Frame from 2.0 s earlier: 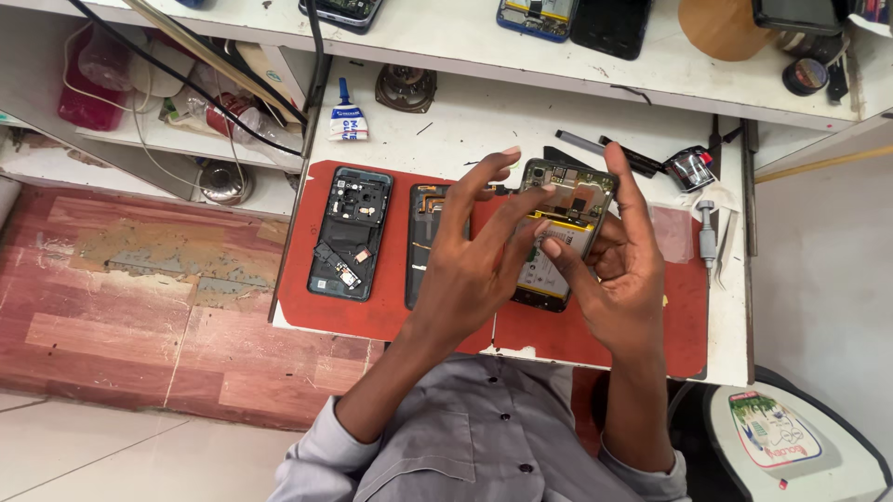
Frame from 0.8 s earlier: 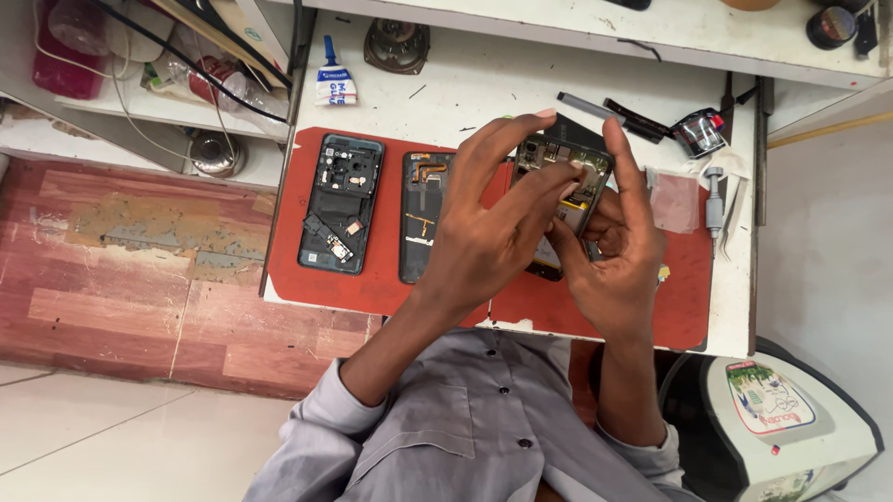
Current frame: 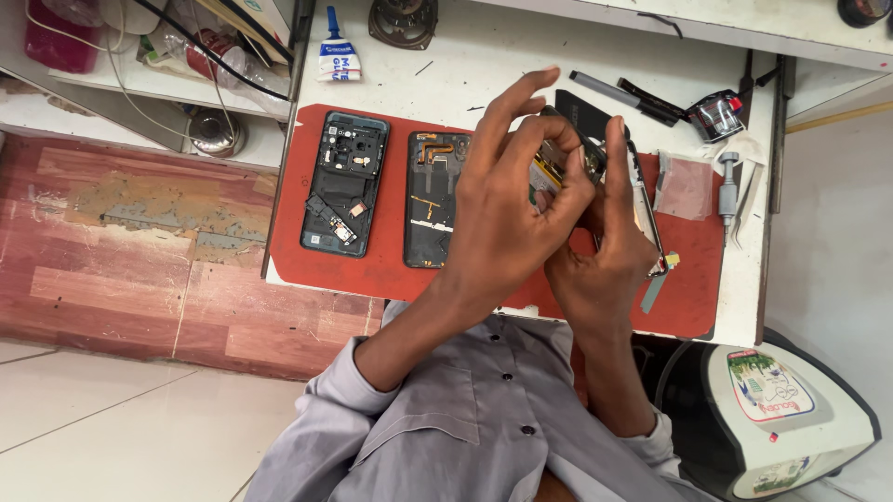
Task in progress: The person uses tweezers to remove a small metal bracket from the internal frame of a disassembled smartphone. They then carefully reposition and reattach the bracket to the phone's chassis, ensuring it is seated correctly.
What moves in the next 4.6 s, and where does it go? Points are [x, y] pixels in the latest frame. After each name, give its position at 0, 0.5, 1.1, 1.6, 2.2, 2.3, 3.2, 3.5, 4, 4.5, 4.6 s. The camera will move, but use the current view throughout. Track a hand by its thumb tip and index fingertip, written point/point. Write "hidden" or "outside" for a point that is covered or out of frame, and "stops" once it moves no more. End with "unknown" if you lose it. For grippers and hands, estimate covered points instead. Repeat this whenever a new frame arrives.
opened smartphone with battery and circuit board: [564, 179] [563, 174] [572, 175] [579, 176] [548, 211] [563, 210] [545, 255] [548, 252] [528, 233] [520, 241] [520, 240]
straight metal tweezers: hidden hidden hidden hidden [572, 145] [572, 145] [563, 153] [560, 157] [592, 166] [576, 223] [577, 218]
left hand: [577, 165]/[565, 148] [580, 166]/[571, 137] [576, 169]/[574, 143] [577, 188]/[568, 133] [542, 240]/[541, 195] [552, 257]/[551, 199] [528, 284]/[545, 263] [533, 285]/[553, 270] [525, 265]/[530, 226] [526, 257]/[514, 199] [530, 252]/[498, 181]
right hand: [536, 197]/[618, 137] [551, 186]/[631, 130] [559, 186]/[600, 152] [576, 188]/[614, 167] [556, 227]/[572, 198] [575, 235]/[590, 203] [549, 169]/[576, 165] [555, 166]/[575, 164] [584, 171]/[592, 159] [567, 223]/[590, 208] [566, 220]/[588, 209]

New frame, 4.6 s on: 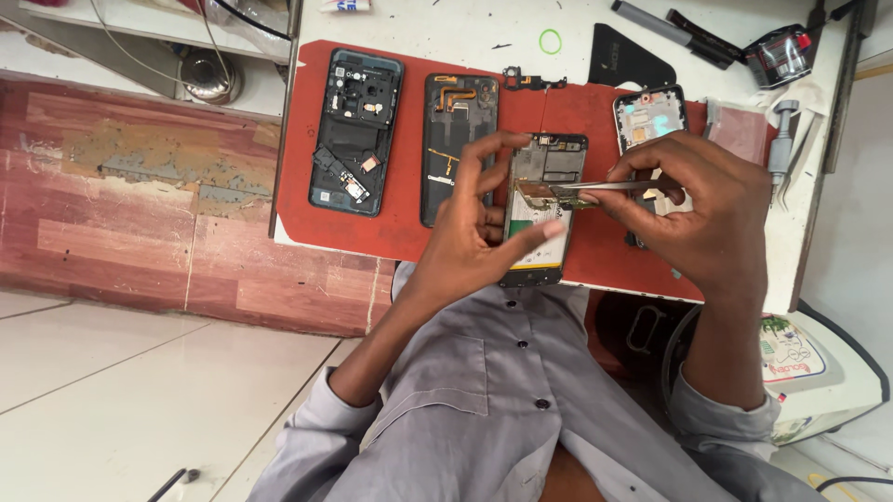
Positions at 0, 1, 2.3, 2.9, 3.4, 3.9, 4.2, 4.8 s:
opened smartphone with battery and circuit board: [543, 209] [567, 208] [600, 257] [609, 290] [616, 310] [621, 337] stops
straight metal tweezers: [608, 185] [594, 192] [627, 256] [636, 291] [646, 306] [706, 319] [718, 319] [719, 319]
left hand: [553, 224]/[520, 141] [600, 221]/[562, 132] [610, 335]/[636, 203] [608, 368]/[642, 241] [610, 376]/[662, 264] [618, 390]/[682, 291] [619, 387]/[666, 304] [613, 379]/[676, 293]
right hand: [594, 186]/[621, 174] [600, 200]/[605, 182] [620, 269]/[643, 242] [652, 310]/[640, 286] [686, 341]/[646, 312] [710, 387]/[654, 338] [723, 389]/[663, 338] [695, 367]/[653, 341]

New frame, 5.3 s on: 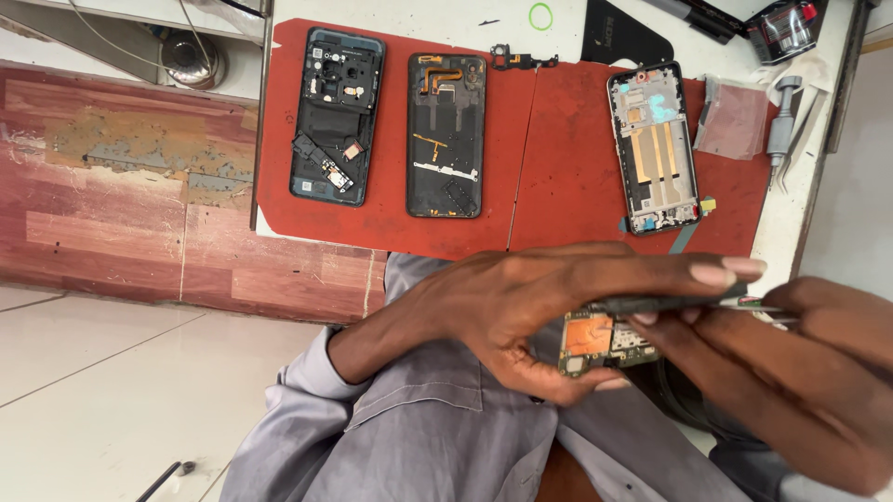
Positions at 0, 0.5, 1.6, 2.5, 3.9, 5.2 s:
opened smartphone with battery and circuit board: [617, 326] [575, 199] [558, 190] [557, 193] [541, 192] [542, 190]
straight metal tweezers: [719, 305] [596, 200] [596, 174] [590, 175] [575, 165] [579, 163]
left hand: [615, 371]/[668, 280] [588, 266]/[601, 137] [583, 236]/[592, 121] [579, 241]/[589, 127] [580, 222]/[579, 120] [577, 219]/[573, 123]
right hand: [686, 354]/[654, 327] [601, 203]/[605, 182] [590, 183]/[595, 156] [587, 189]/[591, 160] [572, 171]/[579, 150] [569, 169]/[573, 147]

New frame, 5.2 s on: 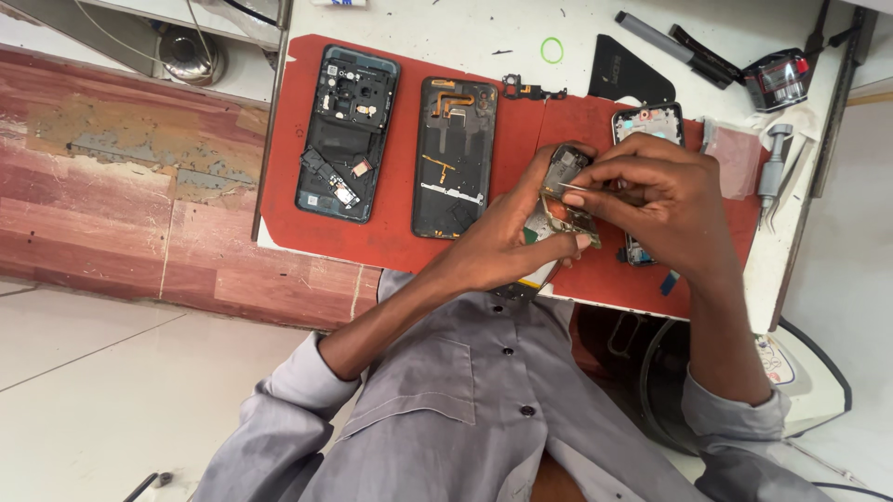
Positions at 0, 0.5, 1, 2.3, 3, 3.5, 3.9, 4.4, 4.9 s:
straight metal tweezers: [589, 190] [590, 192] [590, 189] [598, 193] [605, 191] [633, 182] [683, 178] [633, 211] [611, 194]
left hand: [586, 244]/[586, 152] [583, 245]/[578, 147] [586, 247]/[581, 155] [582, 245]/[597, 146] [582, 246]/[598, 145] [576, 250]/[585, 148] [576, 237]/[578, 129] [581, 236]/[584, 131] [578, 246]/[588, 139]
right hand: [579, 195]/[583, 174] [576, 196]/[580, 171] [578, 193]/[580, 171] [585, 197]/[578, 179] [577, 200]/[583, 173] [633, 180]/[617, 135] [694, 151]/[688, 122] [635, 180]/[649, 168] [601, 198]/[616, 180]

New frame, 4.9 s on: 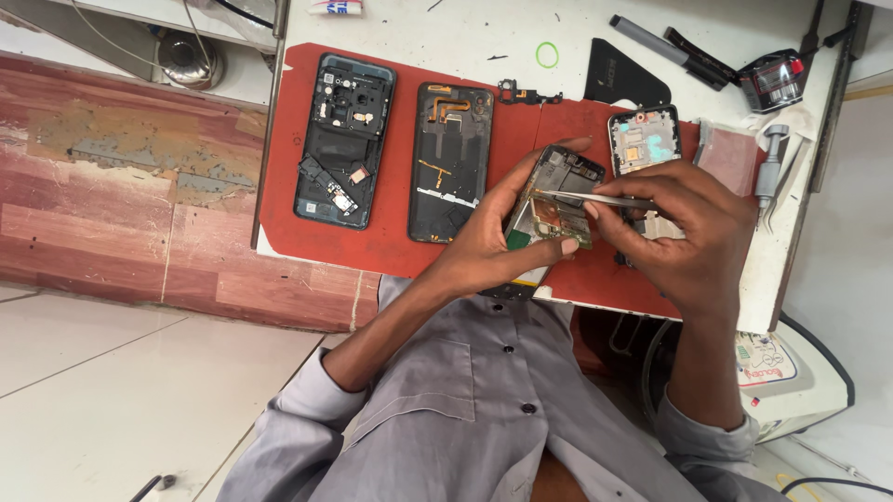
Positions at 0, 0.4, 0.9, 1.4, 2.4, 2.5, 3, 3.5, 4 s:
straight metal tweezers: [604, 199] [596, 197] [592, 199] [591, 198] [580, 201] [585, 202] stops

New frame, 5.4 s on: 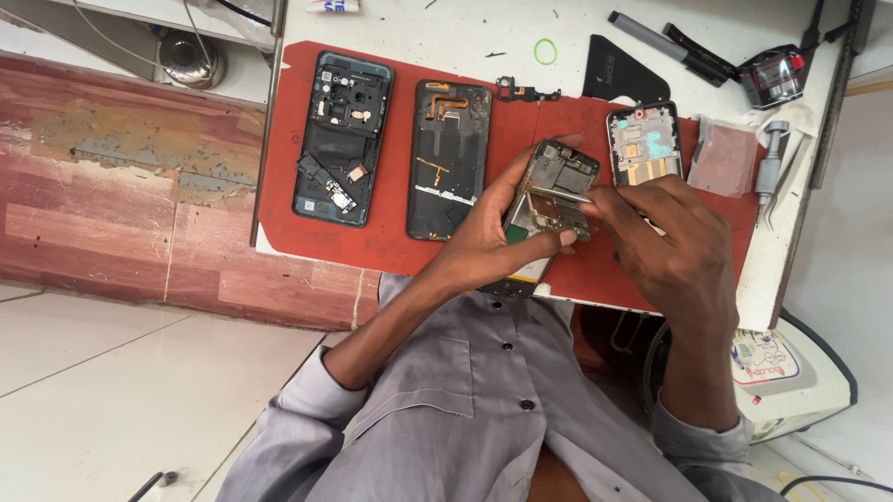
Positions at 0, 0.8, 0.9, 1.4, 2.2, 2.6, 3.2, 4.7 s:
opened smartphone with battery and circuit board: [543, 215] [545, 216] [545, 217] [550, 209] [549, 195] [540, 184] [550, 189] [561, 200]
straight metal tweezers: [585, 201] [617, 192] [613, 192] [614, 208] [606, 216] [582, 234] [585, 249] [589, 237]
left hand: [568, 241]/[574, 145] [570, 243]/[574, 140] [570, 245]/[575, 144] [575, 253]/[585, 133] [573, 246]/[571, 129] [575, 237]/[549, 120] [581, 243]/[555, 126] [569, 255]/[571, 133]
right hand: [596, 210]/[600, 191] [602, 198]/[616, 179] [601, 197]/[615, 183] [602, 208]/[627, 196] [598, 213]/[622, 200] [585, 244]/[602, 227] [581, 248]/[602, 232] [592, 246]/[605, 232]

